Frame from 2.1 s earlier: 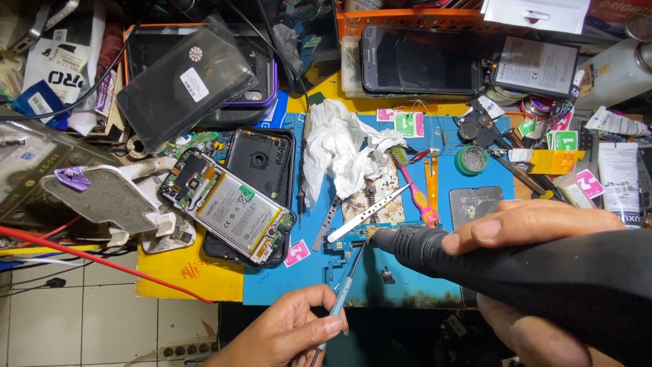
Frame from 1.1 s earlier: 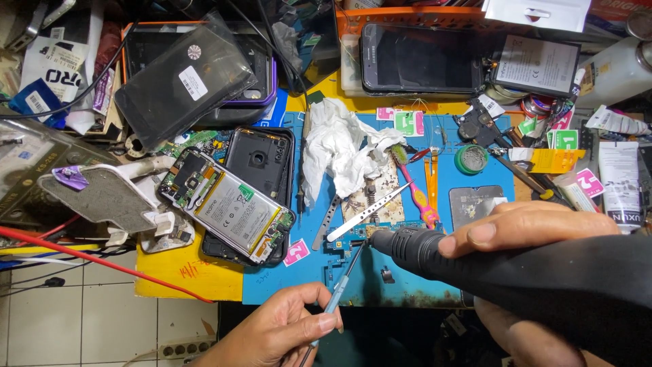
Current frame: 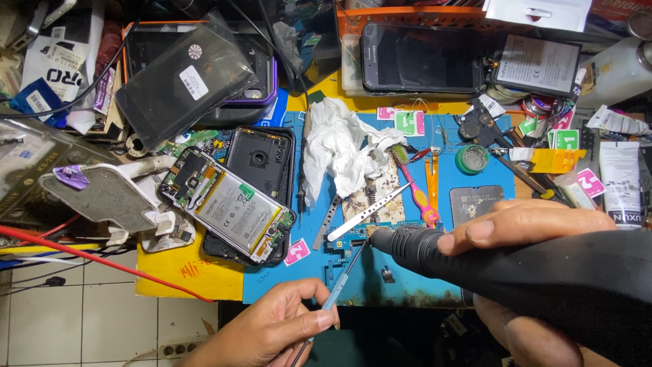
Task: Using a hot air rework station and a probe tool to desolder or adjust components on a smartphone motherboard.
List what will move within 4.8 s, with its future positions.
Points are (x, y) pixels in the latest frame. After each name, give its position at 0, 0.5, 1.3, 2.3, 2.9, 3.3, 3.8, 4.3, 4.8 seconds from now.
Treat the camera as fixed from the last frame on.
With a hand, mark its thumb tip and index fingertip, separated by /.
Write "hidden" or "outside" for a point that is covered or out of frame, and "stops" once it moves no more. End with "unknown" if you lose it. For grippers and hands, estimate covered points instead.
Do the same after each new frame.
black hot air gun: (530, 271) (532, 271) (530, 270) (532, 272) (534, 268) (541, 267) (546, 270) (550, 272) (543, 270)
blue-handled probe tool: (333, 294) (332, 293) (328, 290) (335, 290) (340, 292) (340, 296) (355, 303) stops
blue phone motherboard: (351, 239) (351, 239) (351, 239) (351, 239) (359, 238) (365, 240) stops
left hand: (338, 310)/(332, 318) (336, 311)/(329, 317) (327, 311)/(322, 314) (334, 309)/(328, 310) (341, 311)/(339, 318) (340, 302)/(357, 320) (356, 311)/(377, 323) stops
right hand: (511, 272)/(474, 234) (514, 274)/(472, 228) (512, 265)/(470, 229) (507, 294)/(474, 231) (532, 317)/(485, 231) (523, 289)/(494, 230) (513, 303)/(498, 228) (544, 314)/(499, 229) (522, 303)/(494, 231)

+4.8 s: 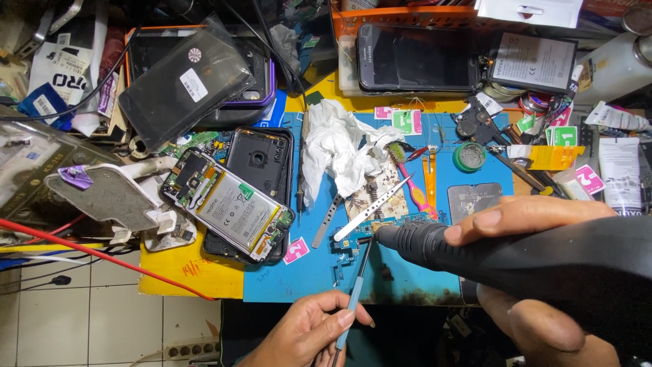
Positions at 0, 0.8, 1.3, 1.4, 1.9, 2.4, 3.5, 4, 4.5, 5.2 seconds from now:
black hot air gun: (530, 261) (530, 264) (531, 264) (531, 264) (533, 253) (530, 248) (538, 261) (537, 259) (533, 258) (539, 268)
left hand: (354, 310)/(372, 322) (356, 310)/(372, 324) (356, 309)/(371, 324) (357, 311)/(372, 324) (356, 312)/(371, 323) (356, 311)/(371, 323) (353, 310)/(366, 324) (348, 303)/(360, 323) (346, 303)/(361, 324) (343, 300)/(354, 322)
right hand: (507, 291)/(484, 224) (523, 276)/(482, 217) (531, 339)/(479, 223) (516, 320)/(479, 229) (474, 249)/(478, 221) (529, 321)/(476, 212) (566, 337)/(488, 217) (562, 332)/(490, 214) (485, 261)/(475, 214) (544, 334)/(484, 225)

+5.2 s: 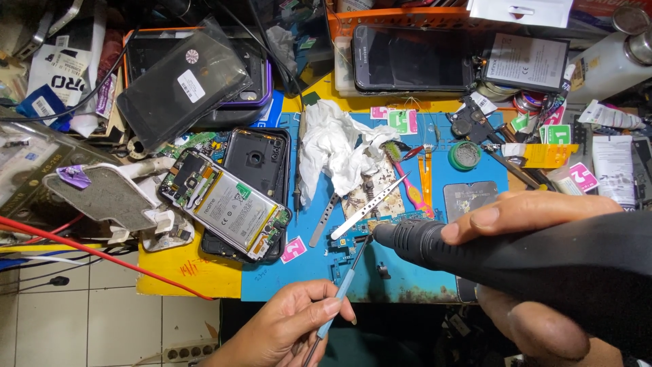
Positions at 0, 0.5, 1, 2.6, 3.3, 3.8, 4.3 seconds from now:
black hot air gun: (528, 260) (528, 259) (524, 261) hidden (651, 355) outside outside
blue-handled probe tool: (340, 294) (344, 296) (345, 298) (421, 213) (435, 208) (434, 201) (433, 196)
left hand: (340, 297)/(352, 319) (348, 302)/(359, 321) (347, 304)/(357, 321) (408, 232)/(417, 208) (418, 213)/(428, 202) (417, 205)/(427, 195) (414, 206)/(428, 191)
right hand: (531, 322)/(476, 220) (500, 286)/(475, 218) (491, 308)/(479, 216) unknown

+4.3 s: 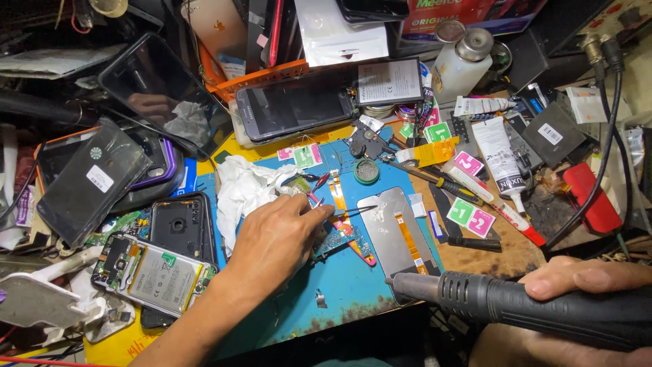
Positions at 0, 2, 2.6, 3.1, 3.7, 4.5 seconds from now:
black hot air gun: (528, 305) (483, 320) (473, 308) (451, 338) (464, 333) (494, 347)
blue-handled probe tool: (332, 215) (272, 218) stops
thin perforated metal pick: (235, 261) (235, 261) (235, 261) (235, 261) (251, 261) (339, 218)
left hand: (319, 228)/(327, 212) (239, 252)/(236, 248) (234, 278)/(224, 260) (236, 281)/(219, 271) (239, 285)/(235, 272) (352, 222)/(361, 215)
right hand: (647, 356)/(586, 281) (570, 331)/(523, 294) (504, 332)/(523, 277) (551, 340)/(494, 323) (560, 343)/(517, 311) (587, 347)/(531, 327)

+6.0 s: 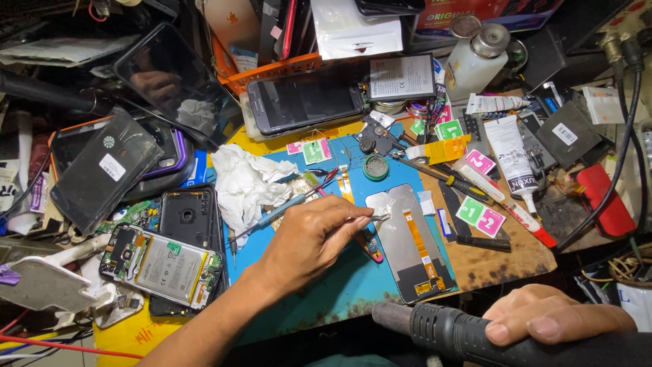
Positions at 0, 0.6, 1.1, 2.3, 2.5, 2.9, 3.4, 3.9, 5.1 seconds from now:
black hot air gun: (494, 344) (489, 342) (433, 306) (384, 257) (385, 256) (381, 256) (388, 257) (362, 250) (421, 217)
thin perforated metal pick: (351, 219) (348, 227) (253, 273) (261, 269) (261, 269) (259, 269) (255, 272) (255, 266) (280, 245)
left hand: (364, 223)/(371, 213) (351, 229)/(357, 222) (252, 280)/(258, 267) (255, 277)/(261, 266) (253, 278)/(260, 268) (252, 277)/(259, 267) (246, 280)/(254, 269) (247, 274)/(254, 263) (273, 248)/(284, 240)
right hand: (590, 346)/(538, 324) (595, 348)/(540, 322) (482, 336)/(466, 277) (383, 319)/(369, 226) (382, 318)/(372, 225) (380, 318)/(369, 226) (387, 309)/(368, 229) (330, 306)/(334, 232) (412, 269)/(399, 191)

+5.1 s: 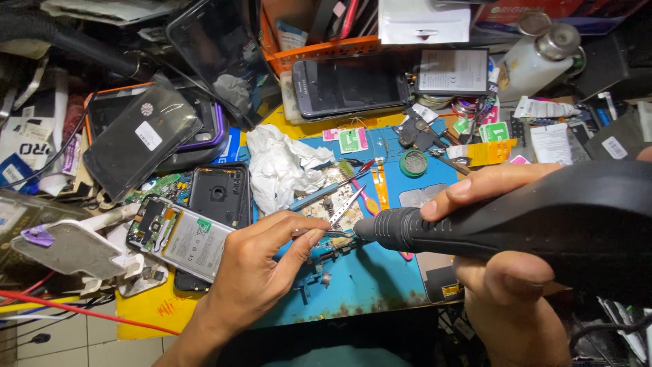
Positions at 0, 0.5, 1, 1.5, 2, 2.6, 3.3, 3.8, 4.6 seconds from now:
black hot air gun: (514, 222) (604, 227) (631, 226) (565, 234) (499, 231) (496, 231) (496, 225) (488, 228) (478, 235)
thin perforated metal pick: (321, 232) (396, 211) (404, 210) (367, 216) (319, 248) (321, 244) (322, 243) (319, 249) (318, 250)
left hand: (317, 235)/(327, 228) (399, 217)/(407, 206) (399, 214)/(409, 208) (360, 221)/(370, 214) (318, 254)/(325, 246) (316, 249)/(323, 243) (318, 246)/(325, 238) (316, 254)/(321, 249) (314, 255)/(321, 248)
right hand: (530, 280)/(471, 191) outside/(563, 197) outside/(573, 193) outside/(559, 206) (568, 288)/(489, 201) (544, 282)/(478, 197) (508, 274)/(453, 202) (500, 274)/(443, 199) (475, 282)/(435, 211)

